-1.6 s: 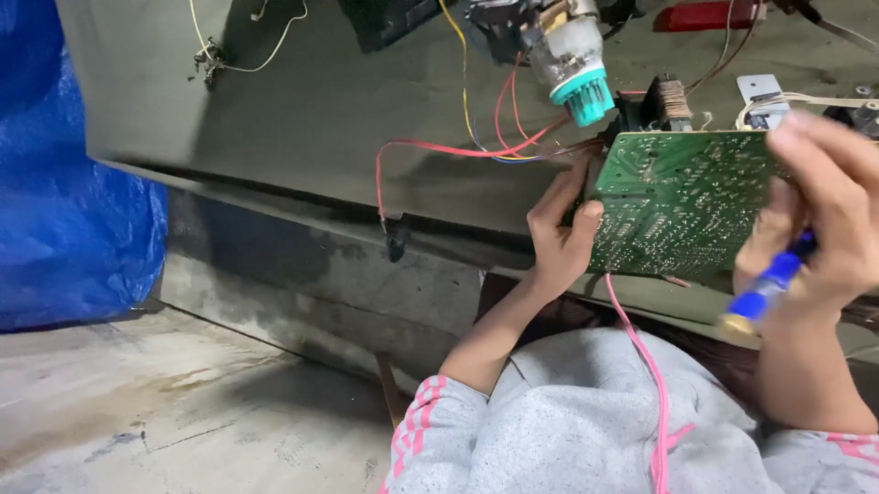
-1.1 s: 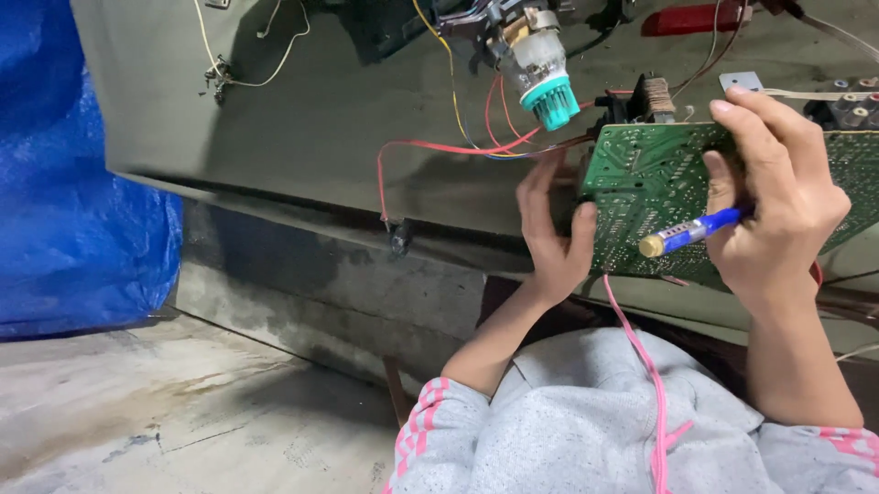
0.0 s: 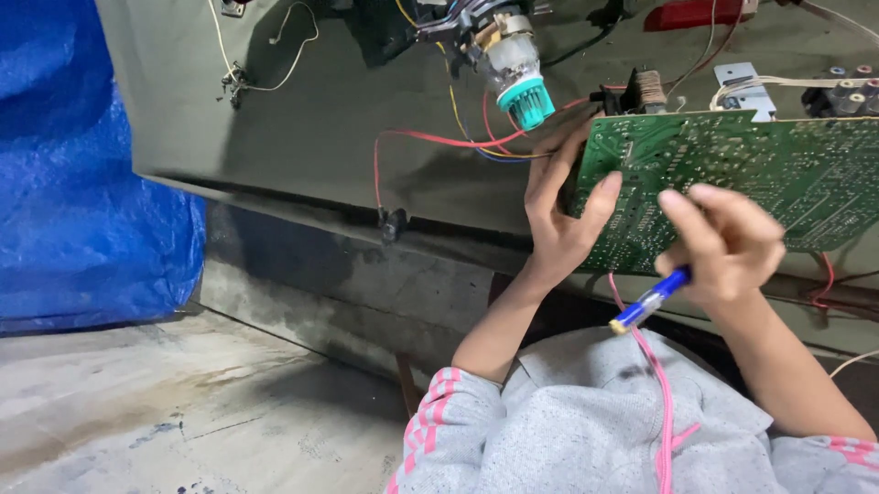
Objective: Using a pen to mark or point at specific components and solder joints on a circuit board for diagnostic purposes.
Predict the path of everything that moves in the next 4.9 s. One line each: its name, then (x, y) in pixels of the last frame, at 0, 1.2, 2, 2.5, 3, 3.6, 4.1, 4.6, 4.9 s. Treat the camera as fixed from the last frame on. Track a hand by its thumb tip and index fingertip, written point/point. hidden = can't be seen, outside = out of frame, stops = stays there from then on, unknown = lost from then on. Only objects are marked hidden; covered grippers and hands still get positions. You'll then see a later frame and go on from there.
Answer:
blue pen-style tester screwdriver: (659, 292) (628, 284) (628, 283) (626, 284) (628, 282) (742, 319) (728, 250) (722, 248) (715, 248)
right hand: (662, 261)/(673, 193) (627, 208)/(628, 210) (621, 205)/(625, 211) (621, 205)/(624, 211) (622, 205)/(626, 211) (688, 306)/(728, 230) (657, 201)/(661, 185) (643, 202)/(646, 203) (633, 202)/(647, 200)

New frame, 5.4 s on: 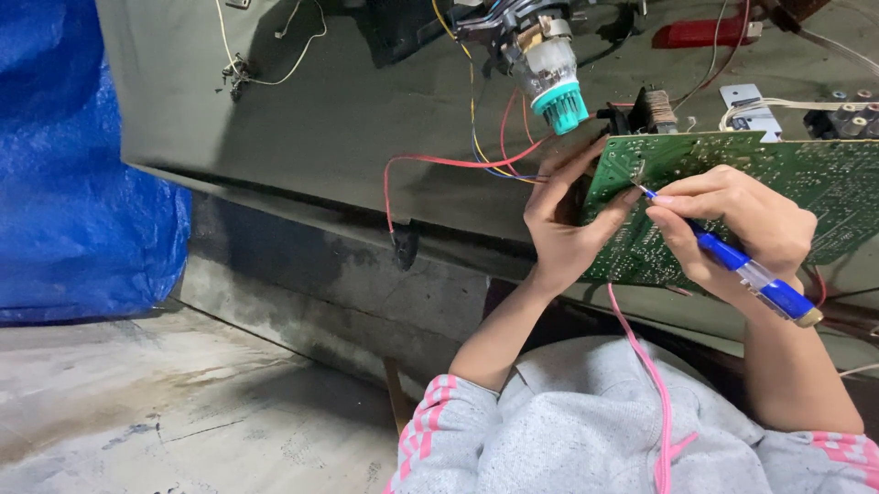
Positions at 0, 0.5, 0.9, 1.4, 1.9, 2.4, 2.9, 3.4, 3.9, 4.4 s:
blue pen-style tester screwdriver: (729, 255) (747, 241) (748, 241) (762, 239) (753, 239) (747, 245) (729, 262) (718, 261) (719, 261) (734, 257)
right hand: (654, 206)/(665, 208) (663, 189)/(671, 202) (670, 184)/(679, 205) (678, 183)/(689, 205) (671, 183)/(683, 205) (669, 189)/(693, 223) (667, 209)/(674, 211) (657, 211)/(667, 214) (663, 209)/(676, 224) (666, 204)/(704, 239)

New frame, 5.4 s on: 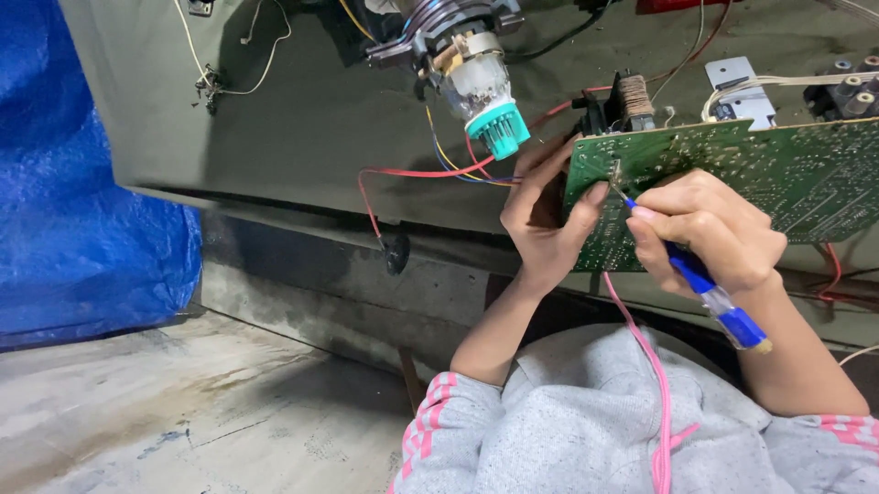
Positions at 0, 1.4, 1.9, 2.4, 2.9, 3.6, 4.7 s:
blue pen-style tester screwdriver: (689, 269) (662, 273) (662, 273) (692, 273) (697, 267) (695, 270) (667, 276)
right hand: (639, 214)/(650, 231) (632, 225)/(645, 227) (634, 224)/(649, 229) (653, 217)/(655, 224) (640, 217)/(648, 222) (644, 211)/(665, 235) (615, 239)/(636, 226)

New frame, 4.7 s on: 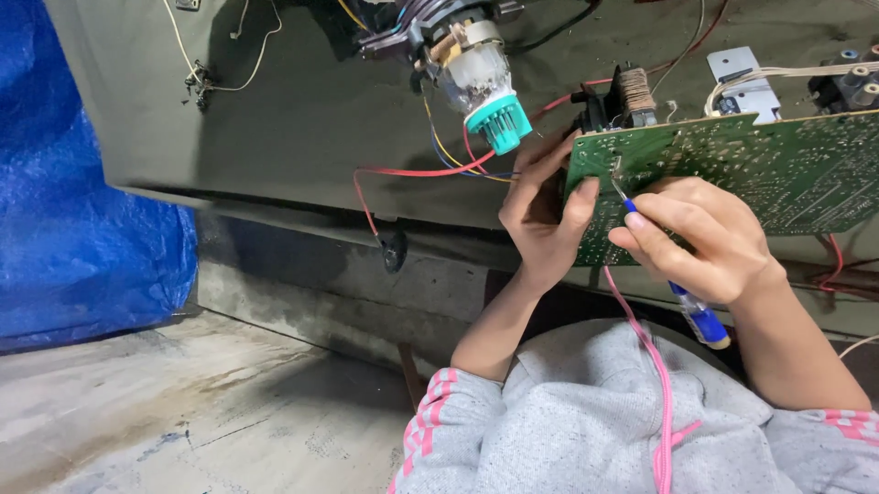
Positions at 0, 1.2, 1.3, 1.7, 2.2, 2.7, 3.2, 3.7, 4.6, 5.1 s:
blue pen-style tester screwdriver: (669, 272) (680, 274) (689, 271) (657, 278) (693, 279) (711, 267) (698, 267) (711, 266) (695, 267) (693, 263)
right hand: (616, 234)/(637, 221) (626, 211)/(641, 224) (625, 212)/(641, 215) (591, 231)/(622, 212) (621, 231)/(626, 215) (636, 221)/(627, 207) (629, 220)/(627, 211) (627, 217)/(629, 209) (640, 223)/(633, 210) (657, 212)/(635, 204)

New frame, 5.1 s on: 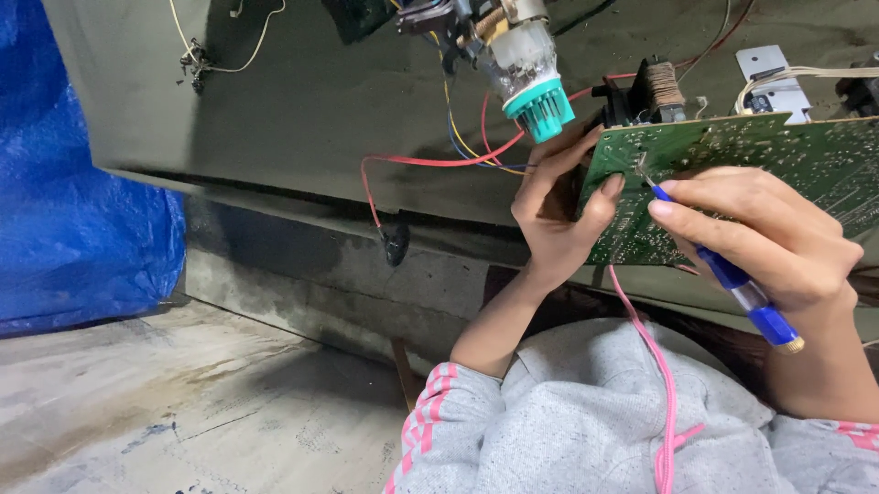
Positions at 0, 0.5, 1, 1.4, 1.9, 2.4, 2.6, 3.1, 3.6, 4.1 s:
blue pen-style tester screwdriver: (721, 268) (724, 270) (754, 259) (780, 238) (794, 202) (641, 276) (645, 273) (650, 267) (655, 266) (650, 274)
right hand: (684, 213)/(662, 205) (683, 218)/(660, 209) (670, 209)/(664, 203) (664, 198)/(676, 196) (680, 168)/(683, 169) (617, 224)/(629, 207) (620, 231)/(633, 219) (626, 226)/(639, 214) stops

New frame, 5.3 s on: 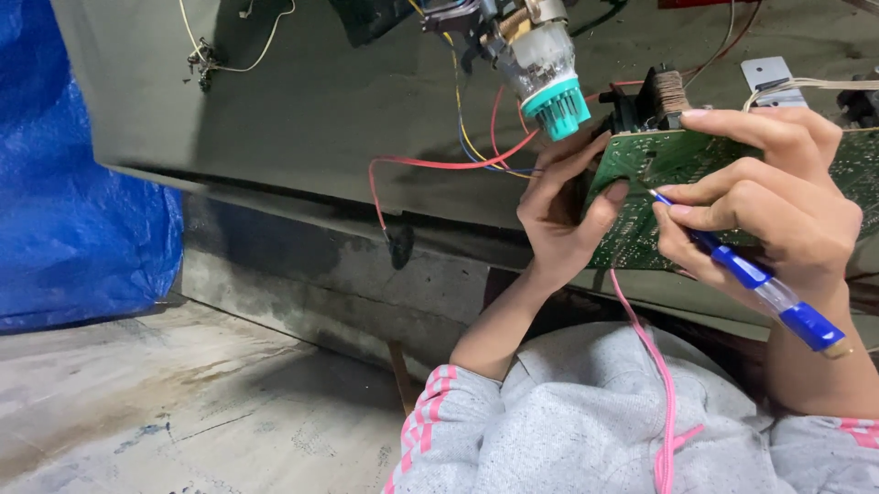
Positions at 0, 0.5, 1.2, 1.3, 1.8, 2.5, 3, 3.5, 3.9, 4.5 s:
blue pen-style tester screwdriver: (742, 269) (747, 267) (751, 267) (748, 267) (761, 261) (760, 262) (761, 256) (750, 264) (727, 275) (759, 257)
right hand: (657, 186)/(693, 234) (655, 184)/(690, 231) (658, 188)/(696, 230) (657, 187)/(695, 230) (661, 195)/(700, 233) (662, 189)/(699, 230) (667, 186)/(709, 224) (658, 199)/(688, 226) (655, 206)/(678, 231) (666, 209)/(681, 220)

